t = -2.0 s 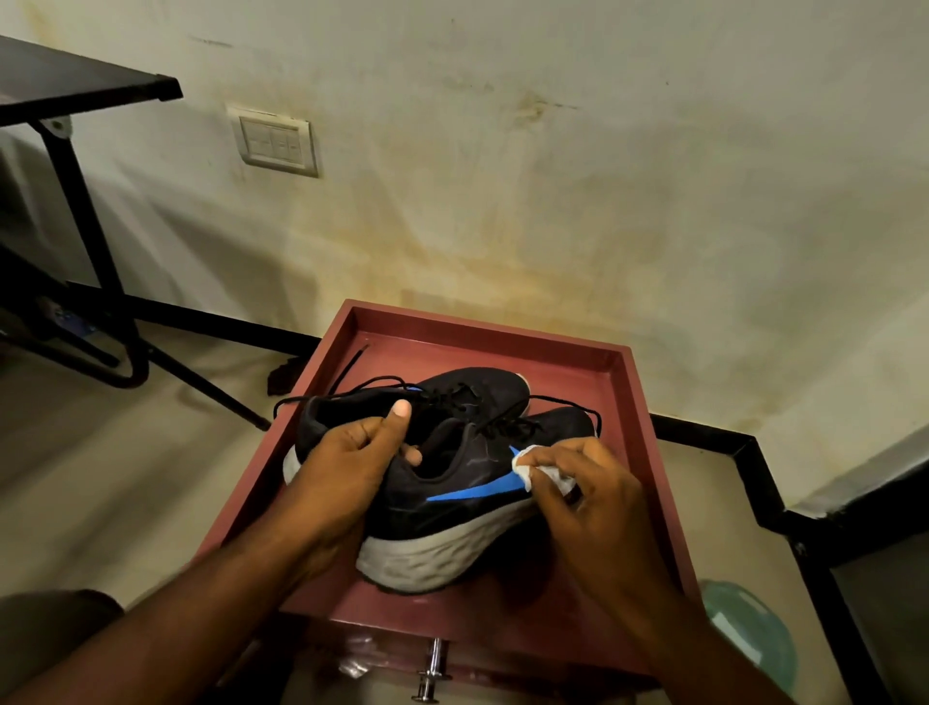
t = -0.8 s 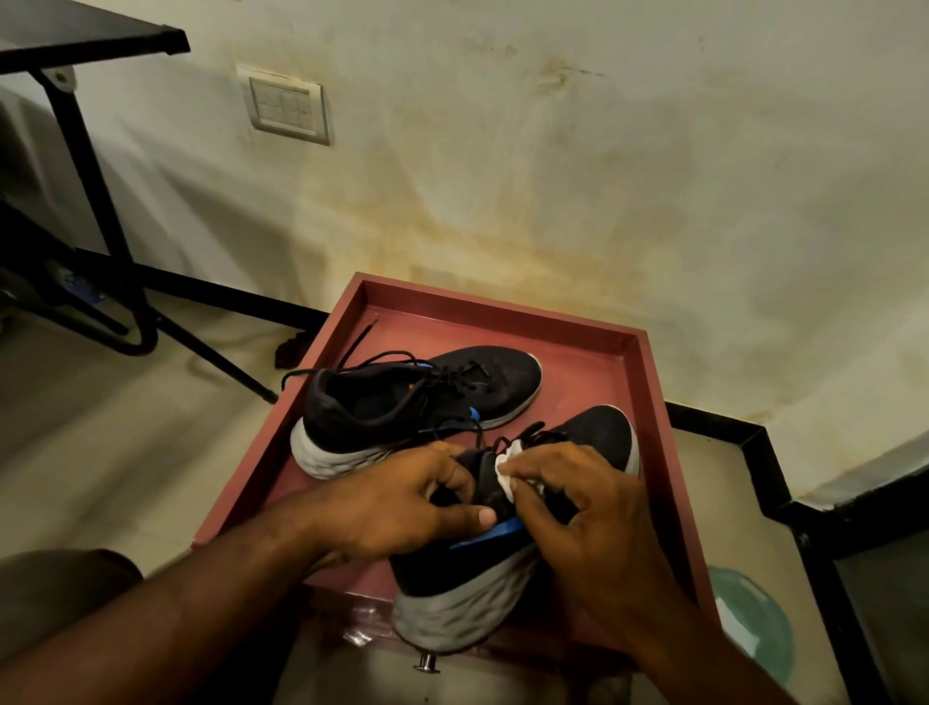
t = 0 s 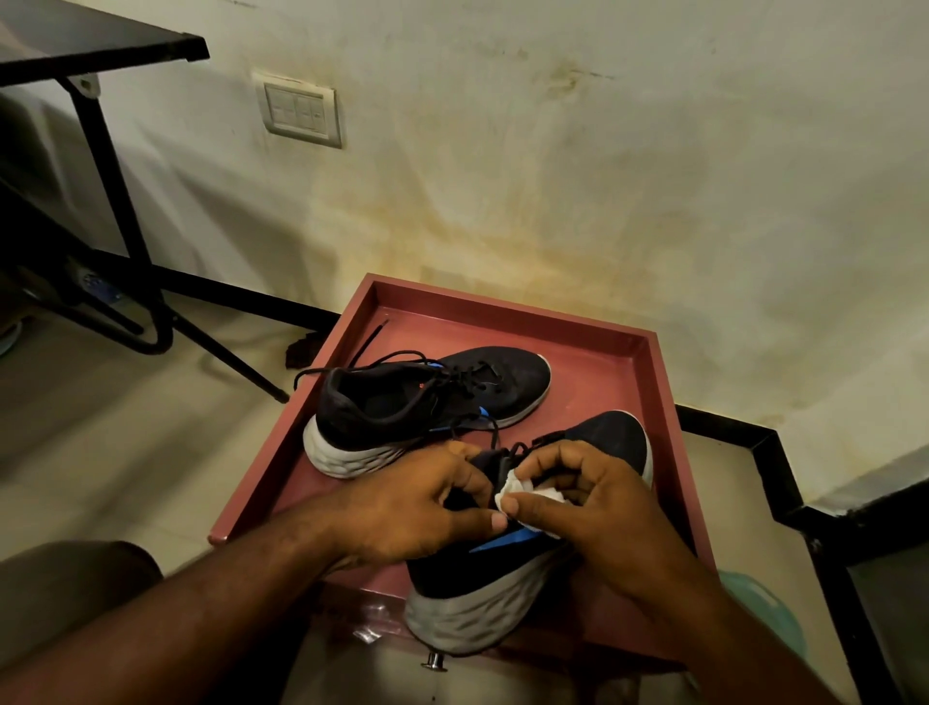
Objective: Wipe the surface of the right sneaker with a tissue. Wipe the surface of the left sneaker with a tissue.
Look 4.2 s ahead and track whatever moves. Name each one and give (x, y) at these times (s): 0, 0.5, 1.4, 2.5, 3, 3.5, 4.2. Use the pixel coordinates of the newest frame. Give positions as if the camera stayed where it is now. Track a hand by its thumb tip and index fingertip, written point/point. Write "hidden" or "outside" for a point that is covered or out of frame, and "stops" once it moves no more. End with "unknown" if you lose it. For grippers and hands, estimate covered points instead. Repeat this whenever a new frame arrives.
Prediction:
black sneaker with blue swoosh: (520, 529) (520, 529) (511, 498) (506, 484) (502, 484) (530, 475) (580, 428)
black sneaker with blue swoosh: (424, 403) (424, 403) (424, 403) (424, 403) (424, 403) (427, 397) (404, 434)
crumpled white tissue: (524, 499) (533, 510) (610, 440) (584, 435) (608, 435) (435, 577) (569, 457)
left hand: (512, 518)/(497, 532) (510, 517)/(488, 539) (497, 475)/(495, 409) (489, 558)/(492, 468) (513, 511)/(493, 432) (444, 392)/(433, 360) (361, 357)/(375, 357)
right hand: (500, 503)/(519, 480) (508, 499)/(527, 490) (602, 436)/(611, 437) (588, 451)/(580, 434) (623, 446)/(609, 427) (451, 554)/(429, 571) (586, 453)/(564, 450)

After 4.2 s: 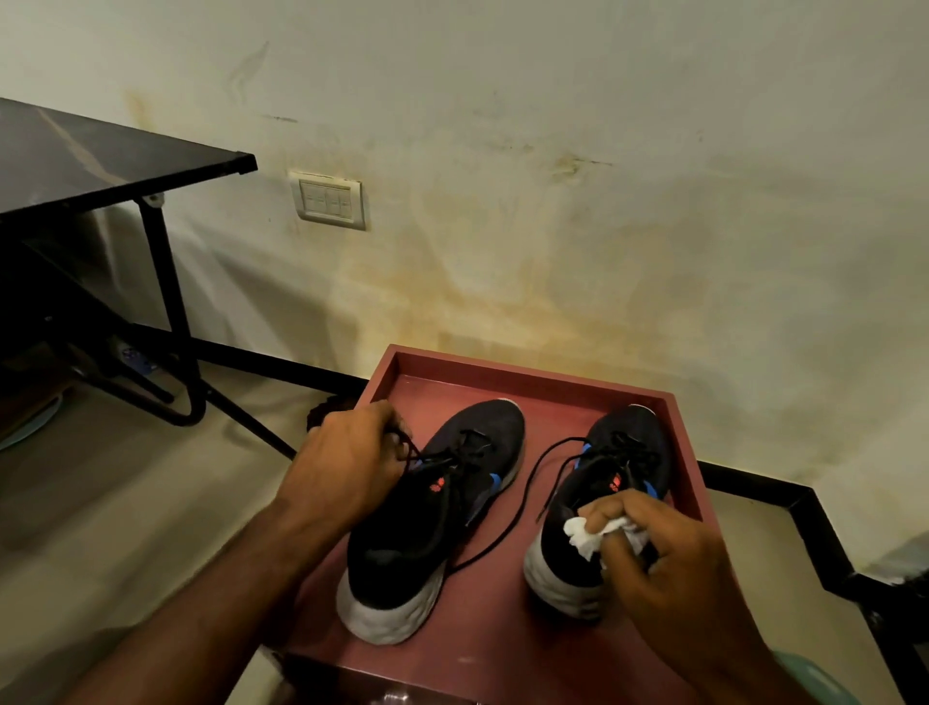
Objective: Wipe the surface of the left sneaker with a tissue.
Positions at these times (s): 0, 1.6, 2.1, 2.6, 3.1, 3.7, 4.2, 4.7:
black sneaker with blue swoosh: (607, 501) (580, 471) stops
black sneaker with blue swoosh: (433, 512) (510, 600) (500, 575) (501, 596) (450, 609) stops
crumpled white tissue: (598, 535) (669, 476) (574, 549) (628, 700) (600, 629) (593, 599) (606, 585) (575, 598)
left hand: (390, 433)/(403, 433) (494, 584)/(502, 544) (520, 512)/(489, 490) (507, 660)/(530, 580) (537, 674)/(538, 556) (504, 653)/(500, 574) (520, 624)/(491, 583) (516, 623)/(500, 568)
right hand: (615, 530)/(593, 529) (685, 489)/(657, 460) (568, 621)/(545, 576) (651, 687)/(638, 679) (621, 632)/(603, 617) (586, 603)/(576, 578) (598, 585)/(604, 575) (573, 594)/(579, 595)

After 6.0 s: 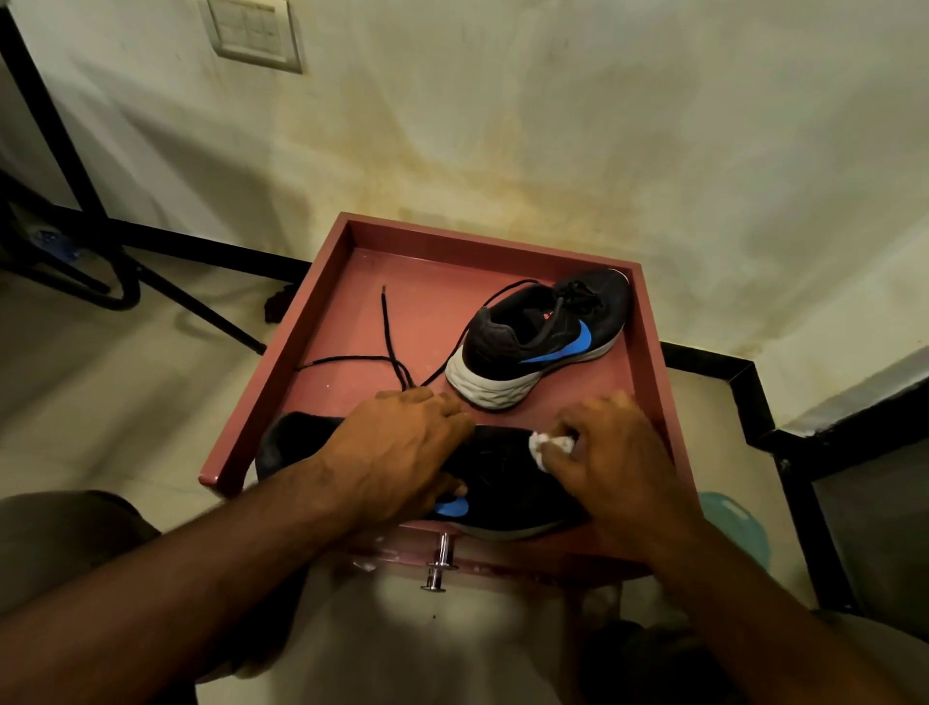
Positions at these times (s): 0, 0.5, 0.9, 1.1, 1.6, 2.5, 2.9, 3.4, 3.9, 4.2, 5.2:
black sneaker with blue swoosh: (537, 336) (523, 317) stops
crumpled white tissue: (549, 448) (486, 408) (525, 457) (578, 408) (549, 416) (518, 439) (531, 488) (568, 436) (544, 484) (534, 458) (536, 450)
left hand: (478, 480)/(470, 433) (477, 483)/(478, 423) (476, 459)/(470, 419) (478, 461)/(469, 422) (480, 470)/(472, 427) (483, 467)/(474, 425) (486, 469)/(477, 424) (482, 477)/(479, 429) (489, 468)/(478, 423) (491, 464)/(478, 418) (490, 461)/(474, 415)
right hand: (535, 447)/(549, 451) (483, 403)/(480, 403) (516, 458)/(508, 451) (573, 396)/(573, 396) (546, 409)/(545, 411) (525, 431)/(516, 419) (521, 472)/(517, 471) (566, 424)/(558, 417) (522, 473)/(527, 483) (525, 456)/(519, 459) (521, 456)/(516, 464)

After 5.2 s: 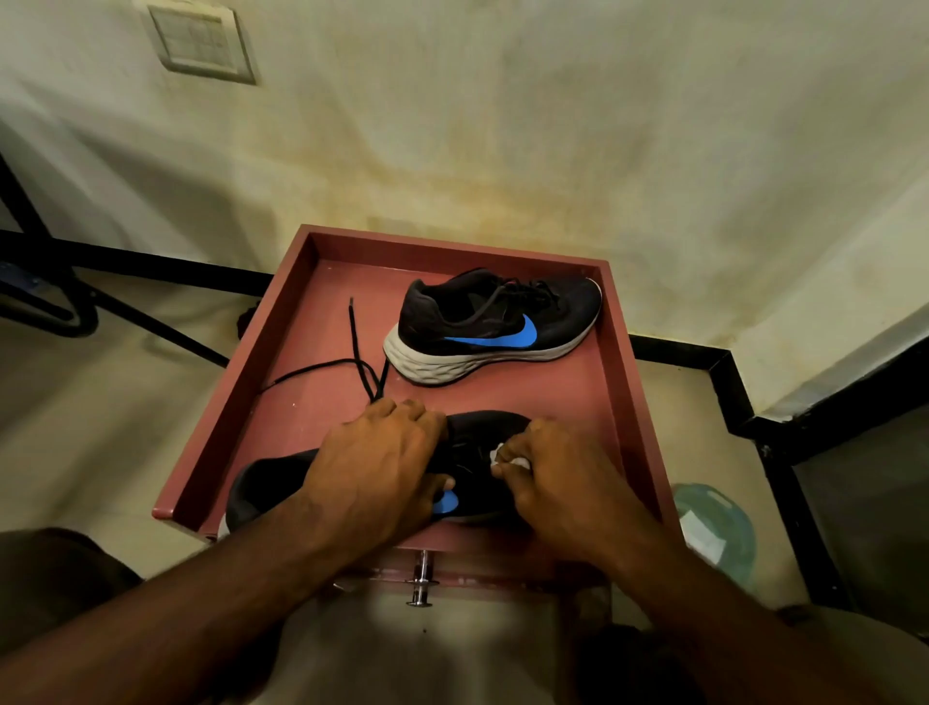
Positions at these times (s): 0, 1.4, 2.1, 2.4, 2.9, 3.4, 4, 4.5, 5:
black sneaker with blue swoosh: (399, 477) (399, 471) (398, 468) (397, 466) (397, 467) (407, 451) (418, 448) (428, 430) (409, 455)
crumpled white tissue: (508, 458) (507, 462) (499, 495) (504, 454) (506, 460) (542, 421) (511, 445) (534, 397) (502, 426)
left hand: (460, 473)/(443, 426) (457, 469)/(441, 422) (460, 465)/(443, 414) (460, 462)/(441, 412) (463, 459)/(446, 407) (440, 469)/(451, 444) (451, 459)/(421, 386) (437, 467)/(431, 365) (448, 457)/(418, 388)
right hand: (493, 465)/(489, 474) (497, 451)/(493, 459) (485, 475)/(483, 489) (498, 447)/(498, 454) (492, 460)/(501, 488) (537, 396)/(546, 416) (504, 441)/(496, 424) (531, 408)/(527, 390) (496, 439)/(491, 424)

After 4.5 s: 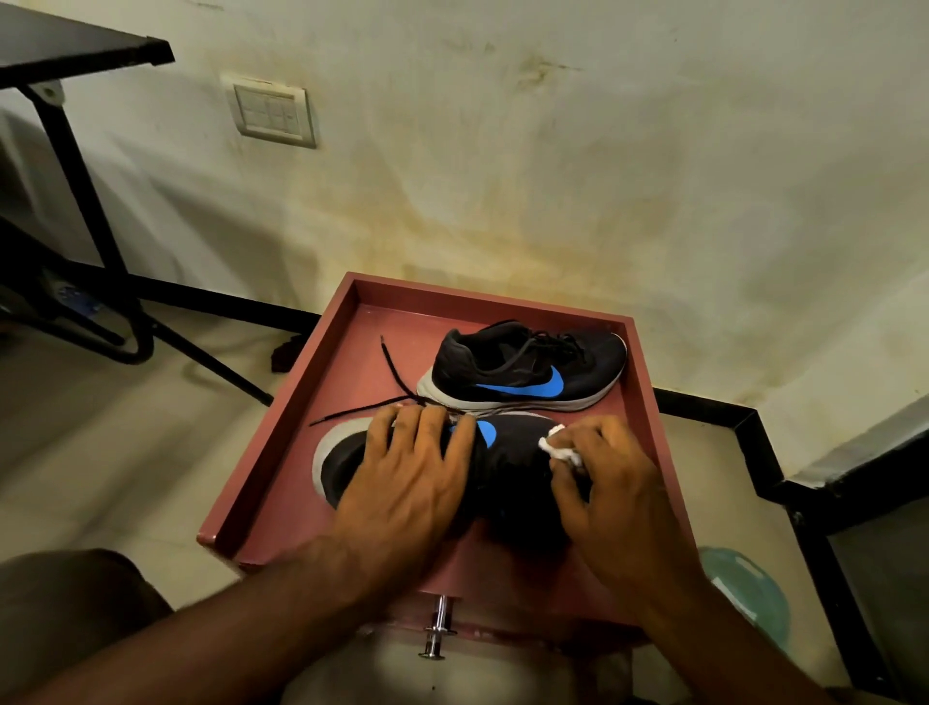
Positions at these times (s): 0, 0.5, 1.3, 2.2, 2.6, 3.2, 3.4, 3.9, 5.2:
black sneaker with blue swoosh: (457, 474) (439, 498) (454, 508) (463, 505) (462, 499) (463, 497) (464, 496) (456, 488) (459, 488)
crumpled white tissue: (560, 448) (529, 474) (566, 449) (470, 467) (555, 475) (557, 470) (490, 443) (555, 492) (549, 502)
left hand: (464, 511)/(463, 411) (477, 502)/(449, 432) (486, 526)/(441, 429) (480, 554)/(472, 449) (482, 542)/(454, 452) (484, 533)/(455, 443) (486, 532)/(460, 445) (483, 507)/(452, 436) (484, 507)/(452, 438)
right hand: (557, 459)/(554, 441) (522, 487)/(518, 472) (558, 458)/(559, 446) (488, 497)/(472, 474) (548, 480)/(543, 465) (557, 485)/(549, 466) (502, 527)/(476, 453) (547, 501)/(546, 492) (552, 489)/(543, 469)

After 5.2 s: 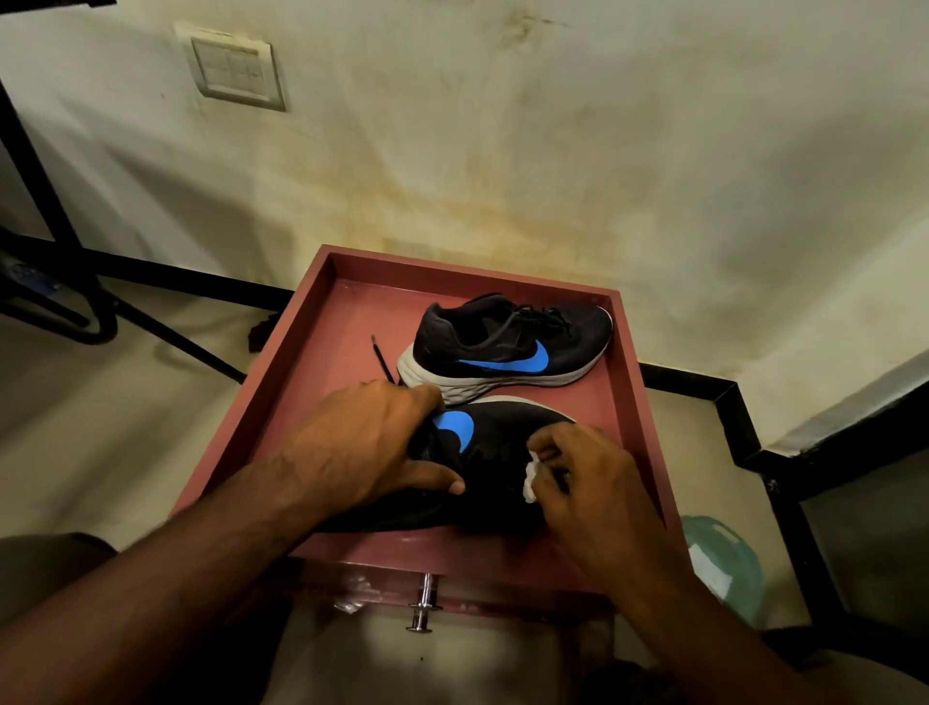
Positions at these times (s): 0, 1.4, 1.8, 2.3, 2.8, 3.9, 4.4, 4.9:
black sneaker with blue swoosh: (441, 465) (440, 460) (439, 453) (436, 449) (434, 439) (433, 450) (464, 435) (475, 470)
crumpled white tissue: (534, 477) (498, 446) (541, 431) (524, 444) (544, 417) (519, 425) (572, 388) (513, 414)
left hand: (467, 484)/(434, 415) (469, 476)/(438, 407) (483, 529)/(453, 407) (452, 470)/(457, 397) (446, 429)/(426, 413) (416, 384)/(393, 368) (406, 451)/(432, 400) (443, 510)/(428, 385)
right hand: (536, 464)/(527, 444) (496, 459)/(495, 457) (552, 439)/(545, 435) (533, 457)/(528, 453) (557, 435)/(565, 437) (529, 444)/(527, 443) (569, 405)/(569, 389) (512, 443)/(506, 421)

